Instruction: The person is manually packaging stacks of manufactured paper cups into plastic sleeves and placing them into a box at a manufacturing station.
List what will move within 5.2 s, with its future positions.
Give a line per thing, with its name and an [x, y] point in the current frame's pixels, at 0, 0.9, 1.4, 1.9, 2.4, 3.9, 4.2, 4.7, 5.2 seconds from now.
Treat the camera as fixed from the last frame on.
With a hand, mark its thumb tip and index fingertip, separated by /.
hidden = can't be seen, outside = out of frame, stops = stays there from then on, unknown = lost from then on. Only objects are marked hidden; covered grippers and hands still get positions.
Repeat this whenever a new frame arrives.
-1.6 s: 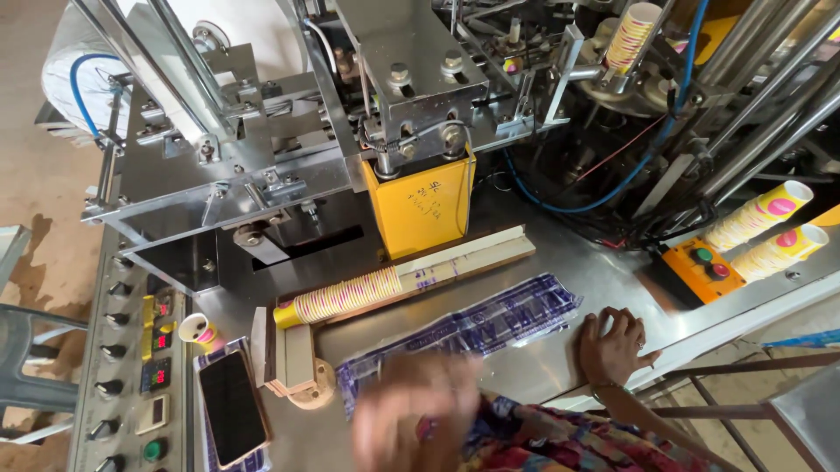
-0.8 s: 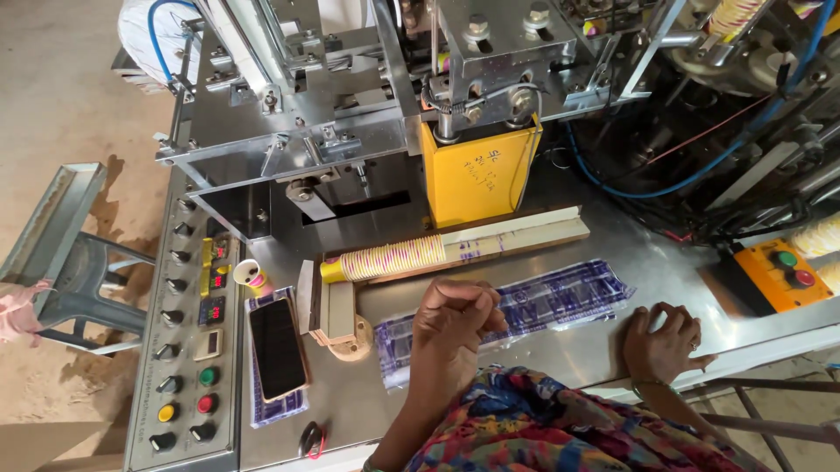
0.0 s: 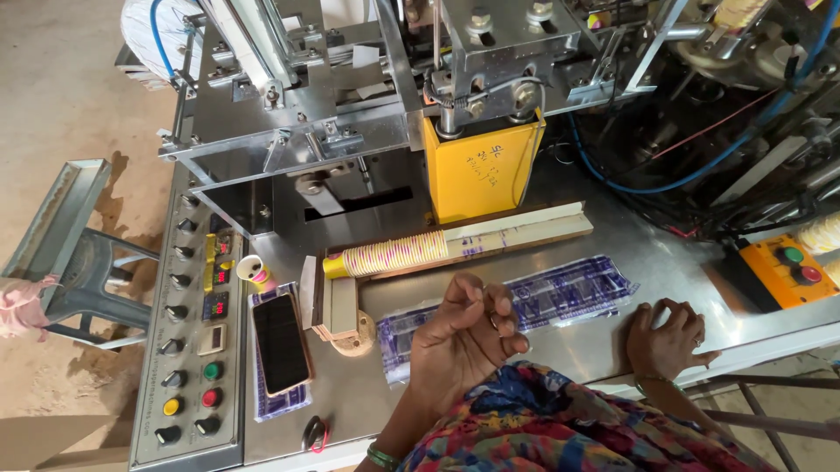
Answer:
clear plastic sleeve with purple print: [520, 304] [520, 304] [520, 304] [520, 304] [520, 304] [485, 312] [474, 329] [435, 405] [463, 400]
left hand: [472, 301]/[475, 299] [489, 325]/[467, 273] [513, 350]/[461, 267] [504, 347]/[463, 272] [446, 303]/[447, 294] [476, 313]/[463, 320] [494, 350]/[481, 332] [397, 363]/[402, 351] [381, 346]/[385, 357]
right hand: [642, 308]/[661, 306] [643, 308]/[660, 306] [642, 309]/[661, 305] [642, 308]/[661, 305] [640, 307]/[657, 305] [620, 304]/[646, 289] [493, 361]/[485, 310] [535, 365]/[533, 341] [580, 359]/[586, 350]

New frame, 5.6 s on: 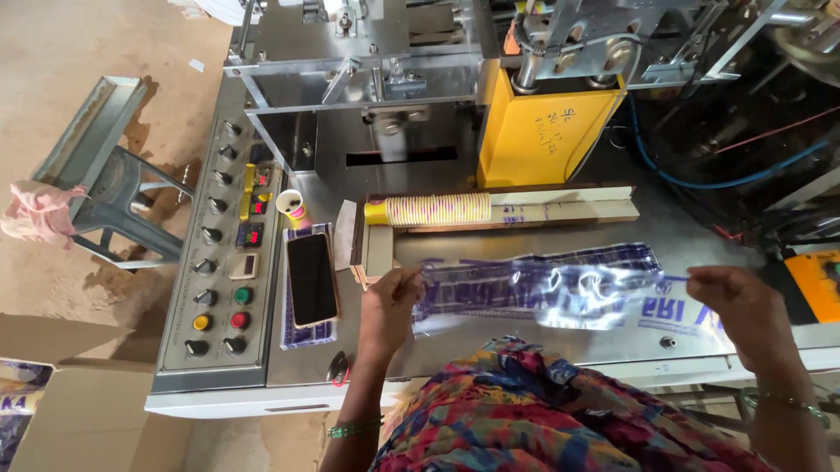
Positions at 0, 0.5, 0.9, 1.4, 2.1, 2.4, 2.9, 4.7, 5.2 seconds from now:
clear plastic sleeve with purple print: [558, 296] [556, 290] [559, 288] [572, 327] [626, 344] [633, 346] [616, 336] hidden hidden
left hand: [418, 280]/[417, 276] [425, 283]/[427, 285] [441, 280]/[436, 286] [505, 313]/[484, 319] [519, 323]/[502, 315] [515, 320]/[497, 315] [518, 305]/[489, 309] unknown
right hand: [689, 292]/[685, 281] [708, 262]/[709, 264] [714, 265]/[715, 264] [513, 321]/[509, 294] [522, 303]/[530, 303] [525, 299]/[531, 298] [532, 292]/[543, 301] outside outside

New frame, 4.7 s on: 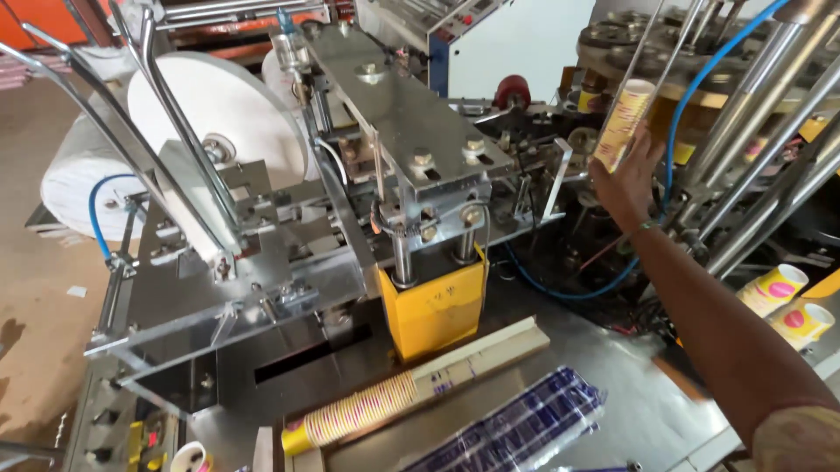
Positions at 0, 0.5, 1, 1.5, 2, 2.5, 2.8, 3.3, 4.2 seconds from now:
short stack of yellow paper cups: [623, 126] [622, 101] [553, 236] [482, 374] [464, 381] [463, 380] [471, 374] stops
right hand: [593, 160]/[638, 123] [590, 128]/[660, 112] [607, 141]/[655, 108] [485, 389]/[474, 378] [502, 366]/[514, 338] [464, 392]/[458, 359] [452, 392]/[453, 362] [464, 392]/[463, 360] [451, 394]/[460, 362]

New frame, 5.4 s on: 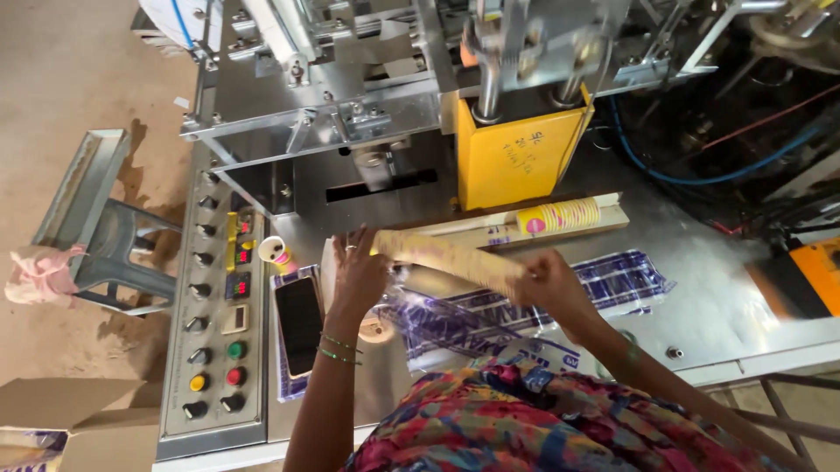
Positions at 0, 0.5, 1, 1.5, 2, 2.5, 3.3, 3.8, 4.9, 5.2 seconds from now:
long stack of yellow paper cups: [449, 258] [519, 282] [515, 294] [522, 295] [517, 288] [515, 285] [523, 287] stops
clear plastic sleeve with purple print: [459, 330] [467, 295] [454, 283] [456, 195] [458, 194] [463, 185] [467, 193] [469, 195] [489, 213] [514, 265]
left hand: [383, 264]/[385, 266] [449, 223]/[459, 205] [437, 182]/[441, 164] [479, 223]/[487, 203] [490, 254]/[496, 236] [448, 241]/[453, 219] [487, 262]/[484, 248] [479, 258]/[476, 245] [492, 279]/[495, 265] [531, 376]/[536, 364]
right hand: [512, 277]/[524, 268] [504, 257]/[492, 189] [493, 282]/[470, 208] [544, 203]/[487, 210] [518, 222]/[493, 205] [512, 232]/[496, 199] [532, 224]/[521, 233] [516, 258]/[495, 227] [547, 246]/[549, 244] [603, 328]/[590, 328]

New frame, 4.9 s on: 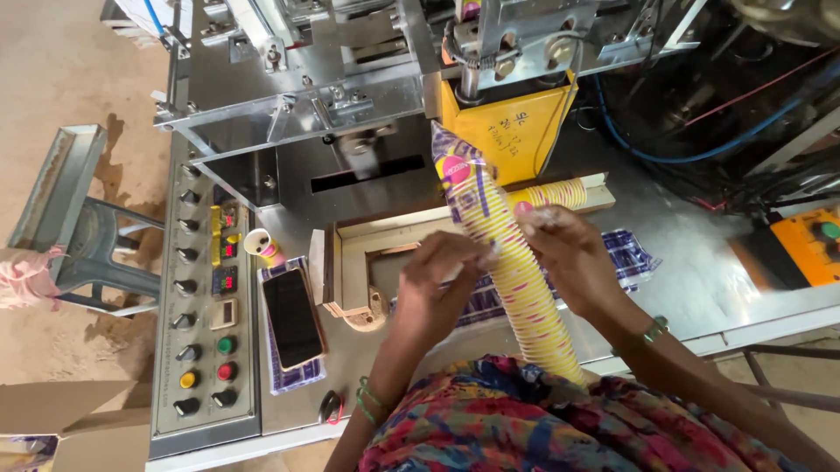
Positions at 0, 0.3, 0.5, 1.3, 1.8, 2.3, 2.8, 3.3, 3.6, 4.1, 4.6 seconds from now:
long stack of yellow paper cups: [509, 262] [511, 267] [503, 289] [506, 277] [495, 289] [528, 323] [505, 318] [540, 340] [536, 334] [520, 349] [529, 341]
clear plastic sleeve with purple print: [472, 197] [499, 248] [493, 267] [519, 262] [511, 268] [531, 283] [501, 287] [550, 325] [530, 317] [521, 327] [525, 319]
left hand: [476, 261]/[479, 247] [518, 354]/[522, 343] [531, 403]/[539, 385] [491, 311]/[465, 240] [512, 275]/[502, 250] [471, 272]/[482, 246] [462, 289]/[484, 271] [544, 324]/[556, 324] [522, 316]/[518, 285] [505, 299]/[507, 278] [491, 286]/[506, 296]
right hand: [532, 229]/[533, 226] [588, 307]/[576, 308] [582, 363]/[577, 359] [570, 254]/[565, 243] [574, 296]/[563, 275] [626, 236]/[612, 225] [596, 273]/[587, 262] [548, 284]/[533, 274] [538, 273]/[528, 278] [526, 324]/[535, 257] [532, 299]/[530, 277]

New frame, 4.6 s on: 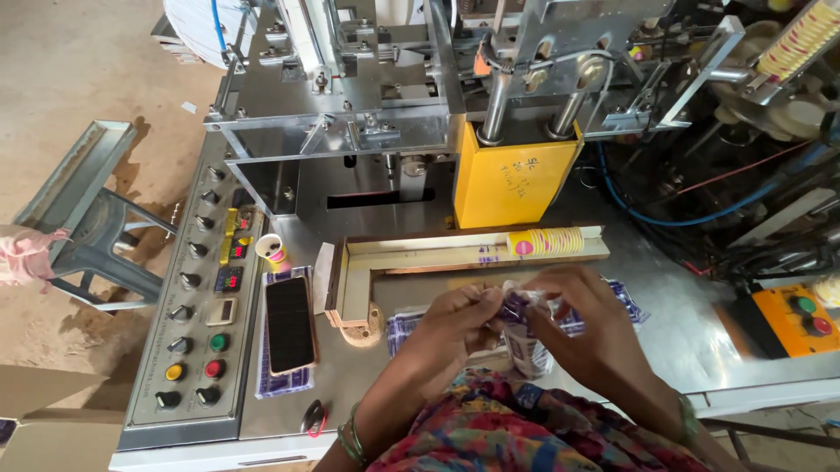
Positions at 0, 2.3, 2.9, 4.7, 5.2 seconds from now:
long stack of yellow paper cups: [525, 349] outside hidden hidden hidden
short stack of yellow paper cups: [545, 243] [545, 243] [523, 230] [370, 240] [370, 240]
clear plastic sleeve with purple print: [524, 328] outside hidden hidden hidden
left hand: [495, 295]/[508, 306] outside [388, 326]/[385, 321] unknown
right hand: [532, 310]/[534, 289] [586, 244]/[589, 239] [533, 234]/[569, 212] [759, 361]/[745, 390] [763, 361]/[749, 388]

